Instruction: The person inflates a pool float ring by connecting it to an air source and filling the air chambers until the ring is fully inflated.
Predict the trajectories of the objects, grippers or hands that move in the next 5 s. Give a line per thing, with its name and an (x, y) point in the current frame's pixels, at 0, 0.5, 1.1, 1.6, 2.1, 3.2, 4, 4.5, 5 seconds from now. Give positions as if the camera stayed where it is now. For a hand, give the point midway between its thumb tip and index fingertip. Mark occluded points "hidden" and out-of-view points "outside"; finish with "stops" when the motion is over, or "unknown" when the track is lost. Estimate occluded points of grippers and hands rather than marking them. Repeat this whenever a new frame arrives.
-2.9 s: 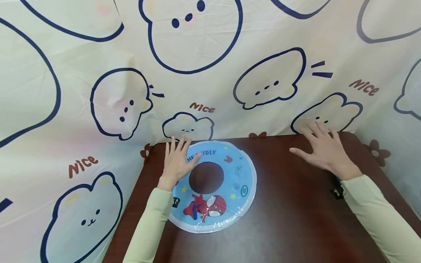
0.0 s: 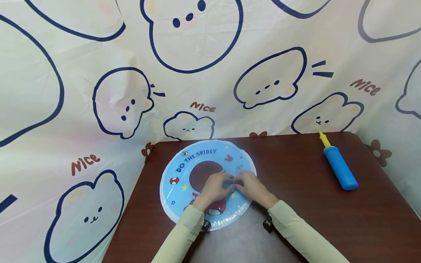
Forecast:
right hand: (228, 184) (229, 186) (228, 186) (228, 186) (229, 186) (233, 184) (237, 183) (237, 182) (258, 168)

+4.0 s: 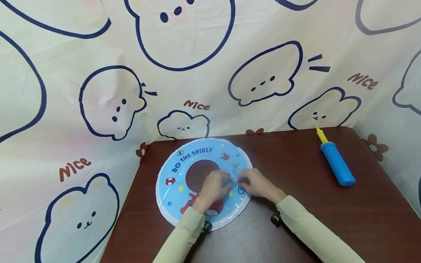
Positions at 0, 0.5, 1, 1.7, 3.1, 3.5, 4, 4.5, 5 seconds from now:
blue and yellow hand pump: (336, 160) (336, 160) (336, 160) (335, 160) (335, 161) (335, 161) (332, 158) (322, 162) (311, 168)
right hand: (233, 183) (233, 182) (254, 166) (309, 149) (329, 157) (330, 158) (328, 157) (313, 162) (300, 169)

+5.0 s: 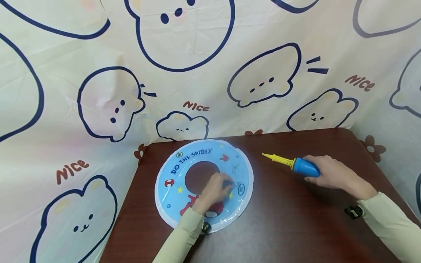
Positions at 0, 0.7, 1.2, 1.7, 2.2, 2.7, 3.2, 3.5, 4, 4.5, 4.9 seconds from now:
blue and yellow hand pump: (310, 169) (295, 175) (285, 181) (278, 185) (278, 185) (279, 184) (276, 179) (269, 173) (276, 175) (275, 173) (266, 168)
right hand: (299, 170) (284, 177) (274, 183) (269, 186) (269, 188) (269, 187) (265, 182) (258, 178) (264, 178) (262, 175) (254, 172)

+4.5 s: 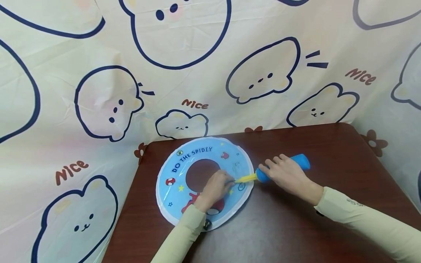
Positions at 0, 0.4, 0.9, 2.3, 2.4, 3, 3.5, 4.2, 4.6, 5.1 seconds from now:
blue and yellow hand pump: (274, 170) (265, 166) (268, 169) (278, 181) (278, 182) (278, 183) (278, 184) (300, 183) (298, 179) (276, 177)
left hand: (231, 182) (231, 182) (231, 183) (244, 183) (251, 182) (255, 185) (254, 186) (254, 184) stops
right hand: (262, 172) (254, 169) (256, 173) (279, 180) (280, 182) (280, 181) (280, 185) (306, 183) (305, 180) (280, 174)

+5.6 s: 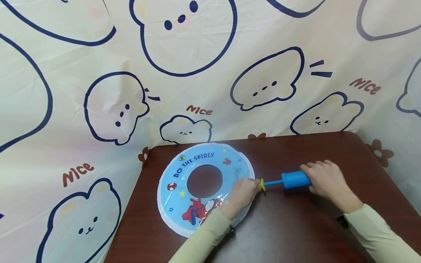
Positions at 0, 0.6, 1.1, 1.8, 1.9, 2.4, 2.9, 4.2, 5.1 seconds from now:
blue and yellow hand pump: (294, 180) (287, 180) (285, 180) (293, 180) (288, 182) (278, 183) (305, 176) (303, 174) (284, 180)
right hand: (301, 177) (292, 178) (291, 178) (298, 177) (294, 179) (285, 179) (312, 174) (313, 170) (288, 176)

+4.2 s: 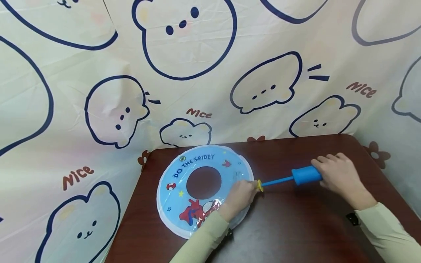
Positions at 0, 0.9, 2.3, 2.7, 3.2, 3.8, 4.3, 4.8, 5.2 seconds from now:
blue and yellow hand pump: (303, 175) (283, 182) (290, 178) (276, 183) (285, 180) (297, 179) (279, 184) (281, 181) (300, 176)
right hand: (312, 172) (288, 178) (296, 173) (280, 179) (291, 176) (304, 174) (283, 180) (286, 178) (306, 173)

